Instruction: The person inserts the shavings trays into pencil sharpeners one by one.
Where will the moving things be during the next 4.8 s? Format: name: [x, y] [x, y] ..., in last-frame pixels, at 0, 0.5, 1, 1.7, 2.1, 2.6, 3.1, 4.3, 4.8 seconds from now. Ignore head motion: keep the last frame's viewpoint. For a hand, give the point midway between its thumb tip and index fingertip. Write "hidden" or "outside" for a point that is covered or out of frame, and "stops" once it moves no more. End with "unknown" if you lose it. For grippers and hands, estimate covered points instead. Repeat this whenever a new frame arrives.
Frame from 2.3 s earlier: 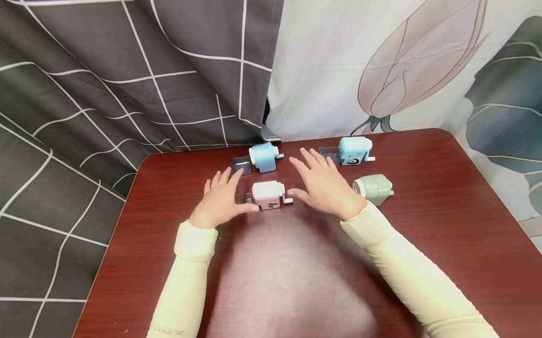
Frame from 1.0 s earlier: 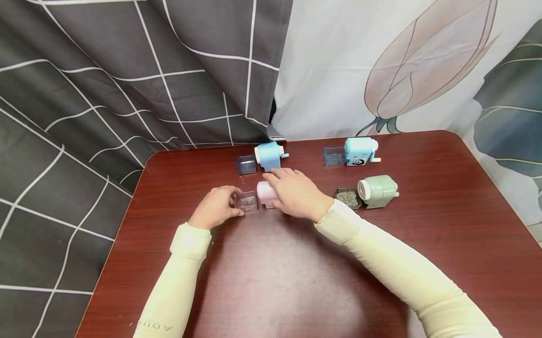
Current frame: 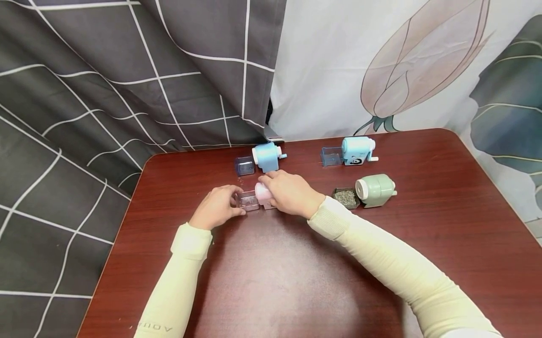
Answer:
left hand: [247, 204] [250, 204] [253, 204] [257, 203] [260, 203] [260, 202] [262, 202] [264, 202] [266, 200]

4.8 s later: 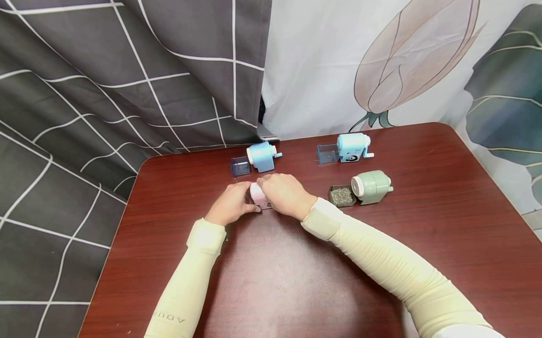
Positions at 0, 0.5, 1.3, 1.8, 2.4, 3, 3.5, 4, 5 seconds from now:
left hand: [262, 200] [264, 199] [265, 198] [266, 197] [265, 196] [264, 182] [294, 172] [330, 181] [340, 195]
right hand: [267, 190] [268, 190] [266, 194] [267, 195] [265, 193] [282, 169] [315, 160] [341, 161] [360, 175]

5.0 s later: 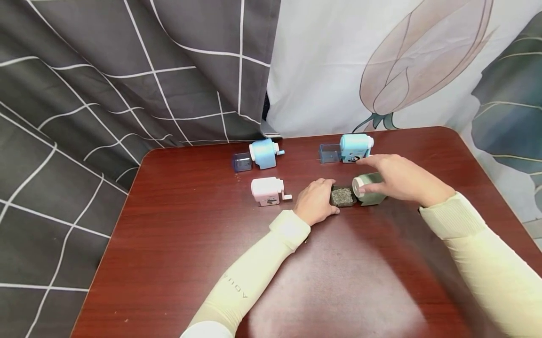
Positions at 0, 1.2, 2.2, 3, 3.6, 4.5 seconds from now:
dark tray full of shavings: [342, 195] [345, 195] [348, 195] [351, 195] [352, 196] [356, 197]
left hand: [342, 196] [345, 195] [351, 195] [356, 195] [357, 195] [362, 196]
right hand: [363, 176] [369, 187] stops

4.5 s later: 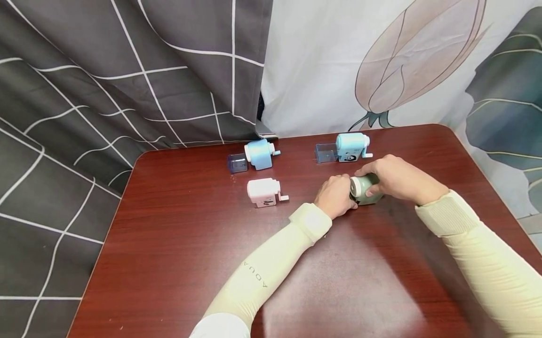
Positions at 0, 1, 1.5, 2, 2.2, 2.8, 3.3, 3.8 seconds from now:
green pencil sharpener: [367, 189] [367, 189] [367, 189] [364, 189] [375, 181] stops
left hand: [358, 195] [361, 195] [361, 195] [355, 186] [340, 171] [257, 155] [238, 160] [235, 162]
right hand: [366, 187] [367, 187] [366, 187] [364, 187] [357, 180] [306, 161] [283, 161] [260, 158]

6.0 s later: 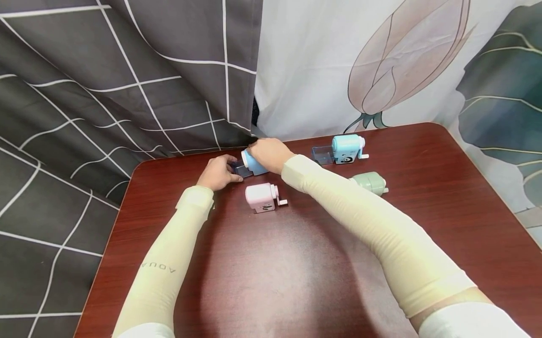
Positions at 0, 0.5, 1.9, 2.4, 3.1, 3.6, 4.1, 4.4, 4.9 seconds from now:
left hand: [241, 169] [244, 169] [251, 168] [252, 167] [252, 164] stops

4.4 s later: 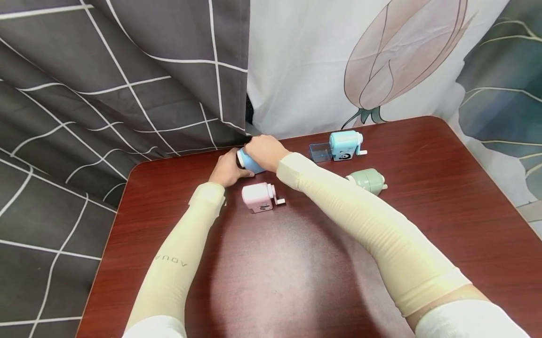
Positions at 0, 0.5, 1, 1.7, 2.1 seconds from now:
left hand: [251, 162] [251, 162] [251, 158] [273, 155] [294, 152]
right hand: [254, 157] [254, 157] [253, 156] [297, 140] [321, 134]

